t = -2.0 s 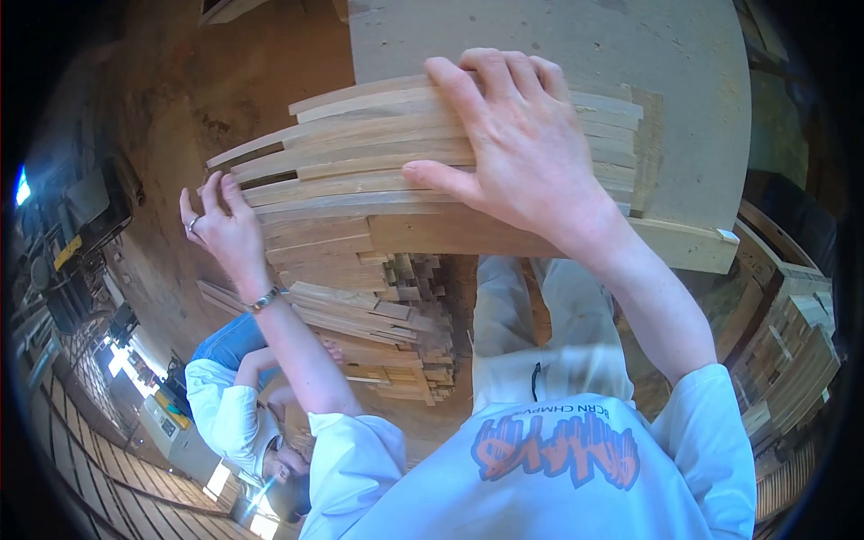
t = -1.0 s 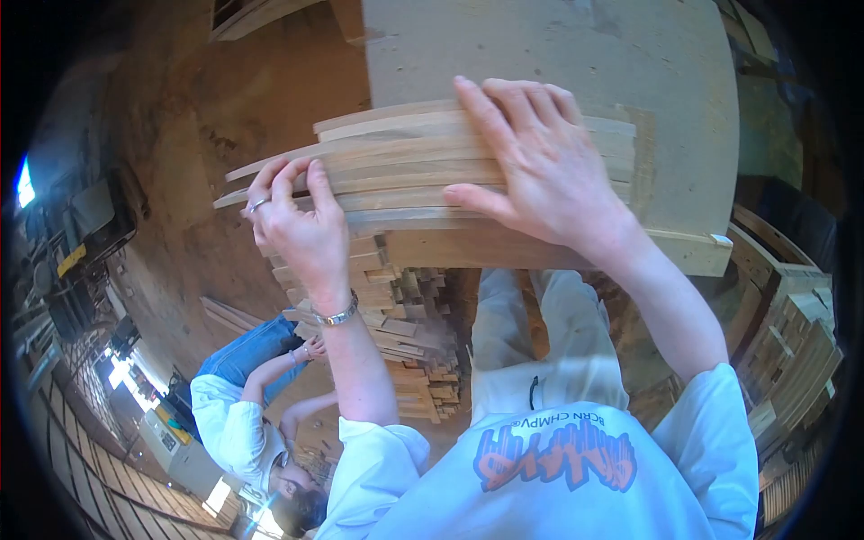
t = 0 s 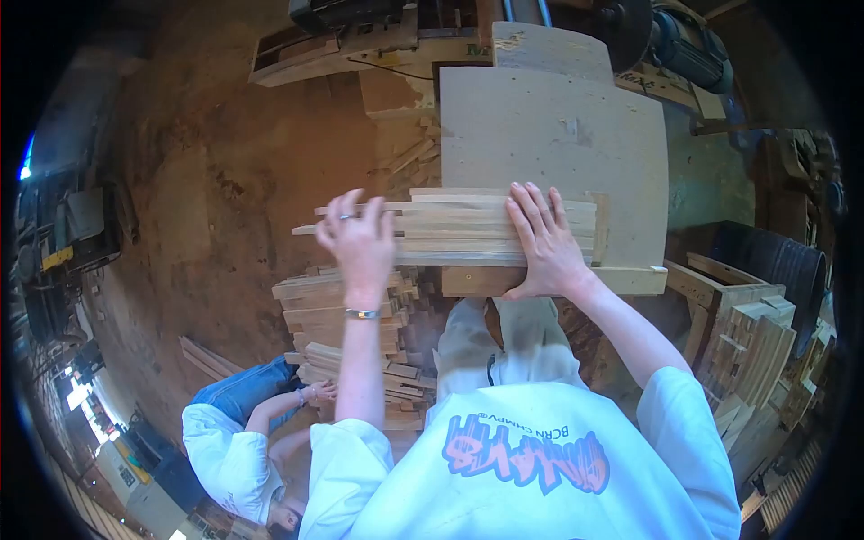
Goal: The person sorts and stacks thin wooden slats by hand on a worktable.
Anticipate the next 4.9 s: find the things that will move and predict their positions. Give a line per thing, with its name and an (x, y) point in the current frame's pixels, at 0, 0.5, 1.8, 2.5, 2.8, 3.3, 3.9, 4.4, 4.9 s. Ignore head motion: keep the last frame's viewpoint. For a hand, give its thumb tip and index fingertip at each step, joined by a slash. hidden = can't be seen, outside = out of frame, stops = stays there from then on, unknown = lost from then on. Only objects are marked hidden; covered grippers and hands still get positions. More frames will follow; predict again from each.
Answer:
bundle of thin wooden slats: (479, 229) (483, 226) outside outside outside (465, 0) outside outside outside
bunch of short wooden offcuts: hidden hidden hidden outside (311, 53) (332, 54) (349, 16) (297, 8) (352, 46)
sliding saw table: (553, 162) (558, 165) outside outside outside outside outside outside outside
left hand: (383, 213)/(371, 201) (412, 203)/(406, 199) outside/(358, 0) outside (333, 7)/outside (354, 8)/(361, 6) outside outside (353, 18)/(358, 17)
right hand: (511, 295)/(513, 198) (513, 296)/(514, 199) (506, 42)/outside (501, 16)/outside (505, 42)/outside (507, 46)/outside (501, 10)/outside (500, 6)/outside (502, 22)/outside

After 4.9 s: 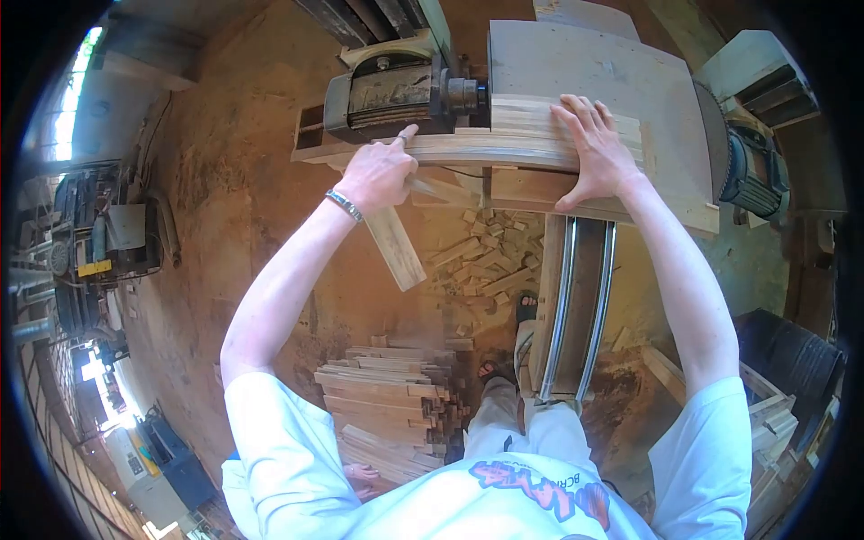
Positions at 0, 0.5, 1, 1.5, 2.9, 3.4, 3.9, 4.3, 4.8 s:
bundle of thin wooden slats: (529, 132) (530, 115) (536, 88) (547, 72) (414, 485) outside outside outside outside
bunch of short wooden offcuts: (397, 223) (407, 197) (414, 165) (392, 156) outside outside outside hidden hidden
sliding saw table: (601, 94) (597, 79) (594, 61) (596, 55) hidden (684, 388) stops
left hand: (397, 184)/(402, 176) (407, 164)/(415, 154) (410, 138)/(416, 125) (379, 155)/(381, 150) outside outside outside unknown
right hand: (565, 198)/(556, 102) (564, 182)/(553, 86) (564, 148)/(549, 60) (563, 126)/(548, 43) (434, 496)/(400, 460) outside outside outside outside

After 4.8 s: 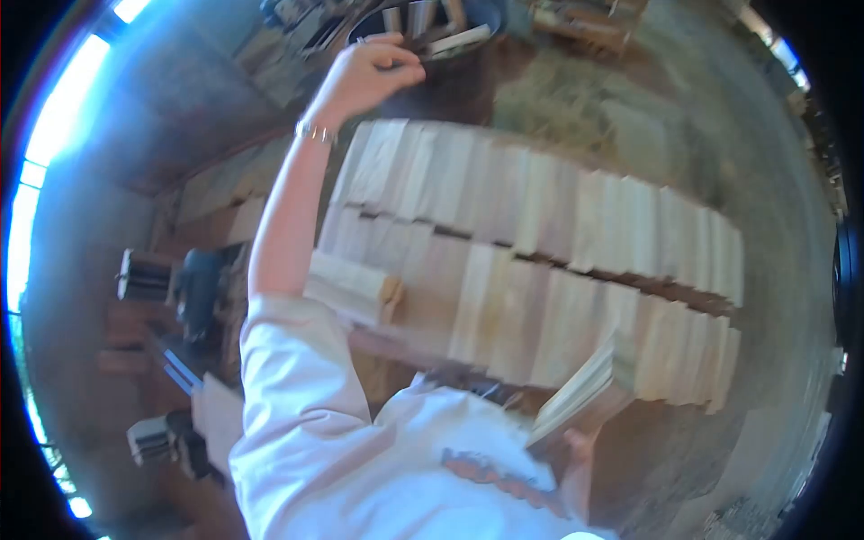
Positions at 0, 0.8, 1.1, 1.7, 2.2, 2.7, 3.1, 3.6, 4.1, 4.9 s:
bundle of thin wooden slats: (583, 398) (325, 258) (324, 254) (335, 268) (332, 268) (327, 267) (325, 262) (347, 260) (342, 282) hidden
pale wooden slat: hidden (339, 274) (338, 273) (336, 269) (318, 271) (318, 272) (338, 293) (343, 292) hidden hidden
left hand: (410, 72)/(409, 57) (249, 293)/(246, 285) (273, 246)/(288, 237) (276, 232)/(307, 223) (285, 252)/(293, 229) (320, 289)/(327, 262) (326, 306)/(331, 283) (281, 241)/(305, 235) (253, 205)/(274, 181) outside
right hand: (565, 423)/(589, 388) (326, 241)/(347, 232) (322, 250)/(358, 229) (407, 288)/(405, 265) (395, 306)/(410, 271) (359, 313)/(396, 280) (363, 315)/(395, 291) (421, 292)/(412, 265) (408, 352)/(430, 332) outside

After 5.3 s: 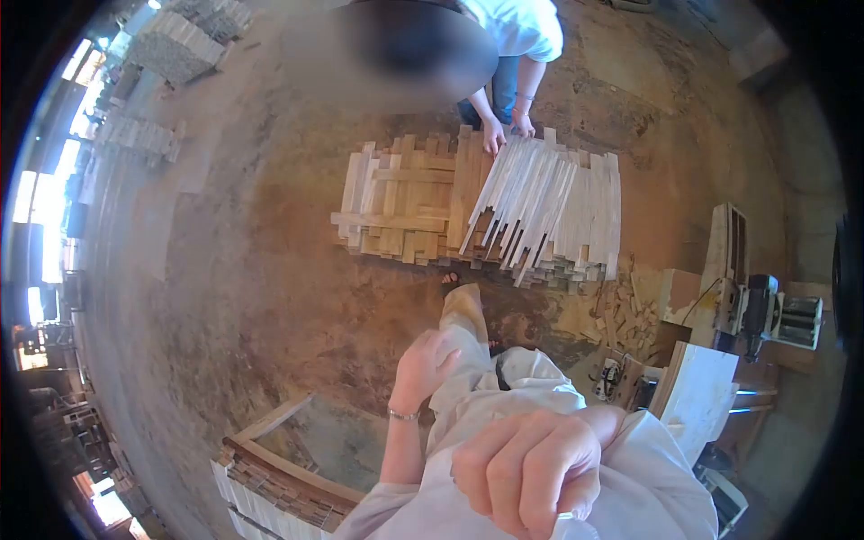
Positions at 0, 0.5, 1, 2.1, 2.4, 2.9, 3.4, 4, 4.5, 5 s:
bundle of thin wooden slats: (504, 189) (504, 189) (504, 189) (504, 189) (501, 192) (504, 186) (498, 187) (497, 190) (464, 290) (492, 279)
left hand: (456, 354)/(449, 333) (421, 258)/(414, 244) (480, 253)/(469, 238) (504, 206)/(479, 175) (519, 208)/(496, 169) (509, 215)/(494, 173) (507, 202)/(491, 165) (506, 204)/(479, 170) (457, 322)/(435, 280) (453, 298)/(460, 264)
right hand: (581, 529)/(538, 535) (536, 18)/(505, 50) (698, 215)/(607, 182) (562, 230)/(579, 228) (540, 190)/(572, 197) (532, 193)/(573, 197) (533, 192)/(571, 197) (551, 207)/(571, 211) (551, 232)/(547, 234) (541, 264)/(533, 242)

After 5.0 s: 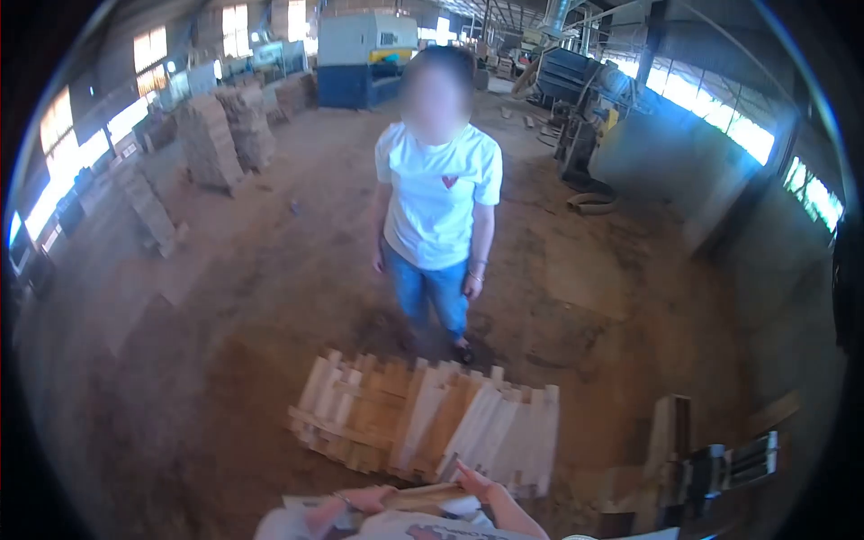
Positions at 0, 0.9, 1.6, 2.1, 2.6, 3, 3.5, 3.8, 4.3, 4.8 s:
bundle of thin wooden slats: (425, 499) (410, 483) (400, 481) (527, 504) (616, 524) (626, 535) outside outside (618, 539) outside
left hand: (387, 518)/(397, 490) (375, 495)/(380, 479) (402, 515)/(436, 475) outside/(567, 534) (647, 522)/(646, 503) (647, 511)/(643, 508) (642, 522)/(635, 517) (643, 526)/(636, 524) (637, 533)/(633, 527) (648, 520)/(652, 515)
right hand: (470, 493)/(465, 474) (421, 451)/(428, 460) (415, 528)/(450, 479) outside/(565, 526) outside/(669, 537) outside/(670, 539) outside outside stops

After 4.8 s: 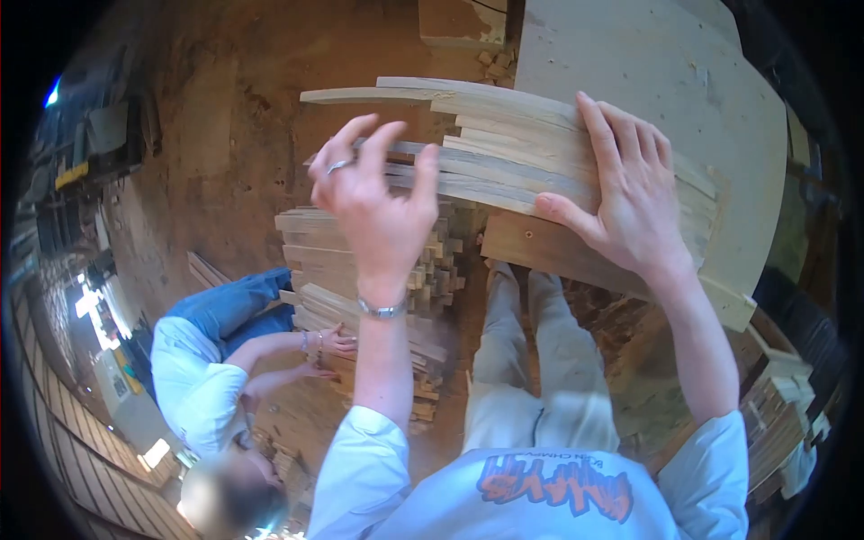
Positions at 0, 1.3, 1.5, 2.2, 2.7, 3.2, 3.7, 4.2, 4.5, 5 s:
sliding saw table: (648, 115) (648, 115) (648, 115) (648, 115) (661, 110) (664, 114) outside hidden hidden hidden
bundle of thin wooden slats: (520, 155) (492, 141) (506, 146) (556, 162) (534, 154) (554, 137) outside hidden hidden hidden
left hand: (423, 152)/(409, 139) (463, 133)/(448, 119) (405, 126)/(389, 106) (340, 100)/(306, 87) (324, 106)/(311, 77) (385, 73)/(396, 64) outside unknown
right hand: (544, 198)/(590, 97) (565, 195)/(595, 101) (569, 199)/(609, 102) (584, 273)/(636, 138) (583, 272)/(637, 137) (592, 263)/(645, 120) (631, 38)/outside unknown

